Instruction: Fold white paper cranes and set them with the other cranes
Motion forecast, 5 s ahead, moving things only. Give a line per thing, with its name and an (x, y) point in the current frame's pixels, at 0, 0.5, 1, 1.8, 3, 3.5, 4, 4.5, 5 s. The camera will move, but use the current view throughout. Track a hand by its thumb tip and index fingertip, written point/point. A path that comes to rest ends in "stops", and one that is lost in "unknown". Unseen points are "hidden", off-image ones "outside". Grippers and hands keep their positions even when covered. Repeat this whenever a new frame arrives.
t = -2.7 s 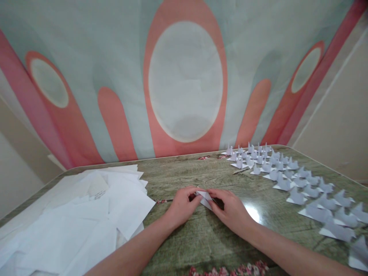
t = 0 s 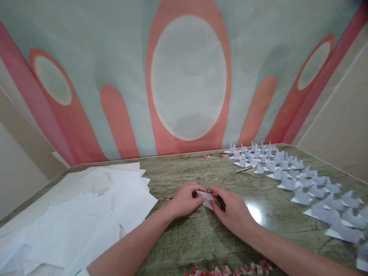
left hand: (204, 198)/(208, 195) (206, 199)/(209, 197) (205, 199)/(210, 195) (207, 200)/(210, 199) (201, 203)/(206, 204) (197, 205)/(208, 205) (193, 204)/(207, 206) (195, 203)/(204, 201) (195, 210)/(206, 201)
right hand: (215, 202)/(209, 190) (214, 202)/(210, 200) (214, 202)/(212, 204) (213, 203)/(212, 206) (214, 207)/(208, 207) (213, 207)/(206, 207) (210, 211)/(205, 207) stops

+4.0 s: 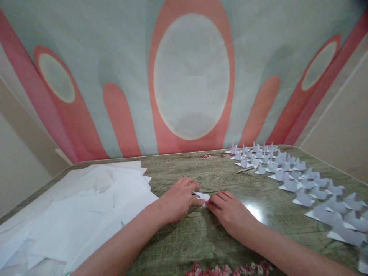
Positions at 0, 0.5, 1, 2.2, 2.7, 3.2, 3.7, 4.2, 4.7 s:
white origami paper crane: (205, 198) (204, 199) (204, 198) (205, 199) (202, 202) (206, 193) (209, 188) (211, 194) (211, 193)
left hand: (194, 203)/(208, 205) (196, 202)/(205, 201) (196, 209)/(207, 200) (199, 202)/(207, 196) unknown
right hand: (211, 210)/(206, 206) (212, 211)/(208, 207) (213, 212)/(207, 206) (212, 201)/(206, 193) (209, 205)/(208, 201) (213, 193)/(209, 189) (215, 191)/(211, 184) (214, 194)/(214, 197) (214, 191)/(215, 195)

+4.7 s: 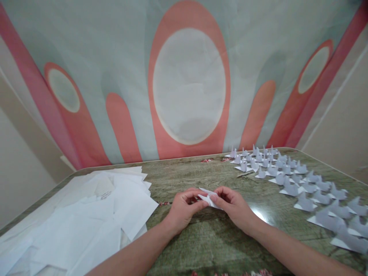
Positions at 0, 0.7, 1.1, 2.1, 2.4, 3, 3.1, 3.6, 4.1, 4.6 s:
white origami paper crane: (209, 199) (210, 201) (212, 207) (213, 210) (212, 211) (213, 207) (213, 207) (212, 207) (210, 202) (210, 203)
left hand: (208, 204)/(209, 197) (207, 201)/(206, 203) (209, 202)/(205, 206) (209, 201)/(206, 207) (208, 201)/(204, 207) (214, 204)/(208, 209) (213, 205)/(208, 210) (211, 203)/(206, 209) (209, 203)/(207, 199) (208, 202)/(207, 204)
right hand: (213, 197)/(214, 201) (211, 199)/(212, 202) (209, 204)/(209, 207) (209, 204)/(212, 211) (207, 206)/(210, 212) (211, 201)/(210, 207) (210, 201)/(210, 207) (210, 200)/(209, 206) (207, 206)/(206, 208) (208, 206)/(208, 208)

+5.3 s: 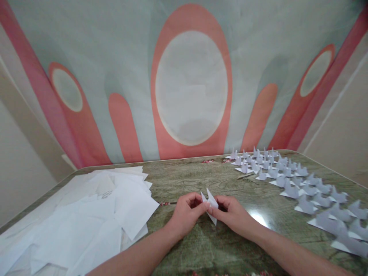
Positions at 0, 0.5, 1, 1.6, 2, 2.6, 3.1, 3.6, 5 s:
white origami paper crane: (211, 206) (212, 209) (215, 225) (220, 237) (215, 230) (212, 228) (209, 236) (218, 247) (217, 251)
left hand: (210, 204)/(206, 207) (211, 205)/(206, 208) (212, 207)/(207, 221) (217, 235)/(214, 241) (208, 226)/(209, 233) (205, 225)/(206, 232) (212, 232)/(214, 233) (223, 244)/(224, 250) (223, 247)/(225, 234)
right hand: (207, 208)/(210, 213) (209, 211)/(214, 217) (211, 229)/(210, 228) (219, 241)/(215, 242) (213, 247)/(215, 251) (212, 251)/(215, 263) (210, 260)/(215, 274) (228, 227)/(219, 225) (226, 232)/(218, 225)

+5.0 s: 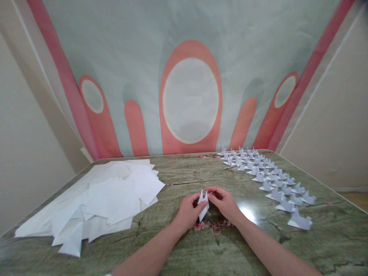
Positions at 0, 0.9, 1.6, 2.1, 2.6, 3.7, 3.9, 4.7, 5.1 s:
white origami paper crane: (203, 205) (200, 202) (199, 201) (199, 201) (198, 201) (200, 198) stops
left hand: (206, 203)/(209, 198) (204, 197)/(207, 197) (204, 195)/(206, 198) (202, 194)/(204, 194) (203, 194)/(204, 196) (203, 194)/(205, 194) (203, 194)/(204, 194) (204, 194)/(203, 193) (203, 194)/(201, 191)
right hand: (208, 194)/(205, 192) (209, 196)/(207, 196) (208, 197)/(205, 198) (206, 197)/(205, 198) (207, 198)/(205, 198) (208, 195)/(205, 197) (208, 195)/(206, 198) (209, 192)/(207, 197) (205, 197)/(207, 204)

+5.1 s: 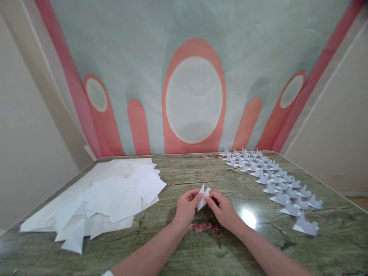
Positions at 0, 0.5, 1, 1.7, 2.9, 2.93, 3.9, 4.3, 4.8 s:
left hand: (205, 194)/(204, 191) (206, 197)/(203, 189) (205, 199)/(201, 186) (203, 204)/(208, 202) (197, 208)/(208, 199) (198, 209)/(208, 199) (203, 205)/(208, 200) (201, 203)/(207, 199) (203, 203)/(205, 203)
right hand: (207, 197)/(209, 205) (210, 194)/(209, 201) (212, 191)/(210, 198) (209, 197)/(212, 201) (210, 201)/(211, 200) (209, 201)/(211, 199) (210, 206)/(207, 207) (210, 207)/(206, 207) (211, 204)/(207, 204)

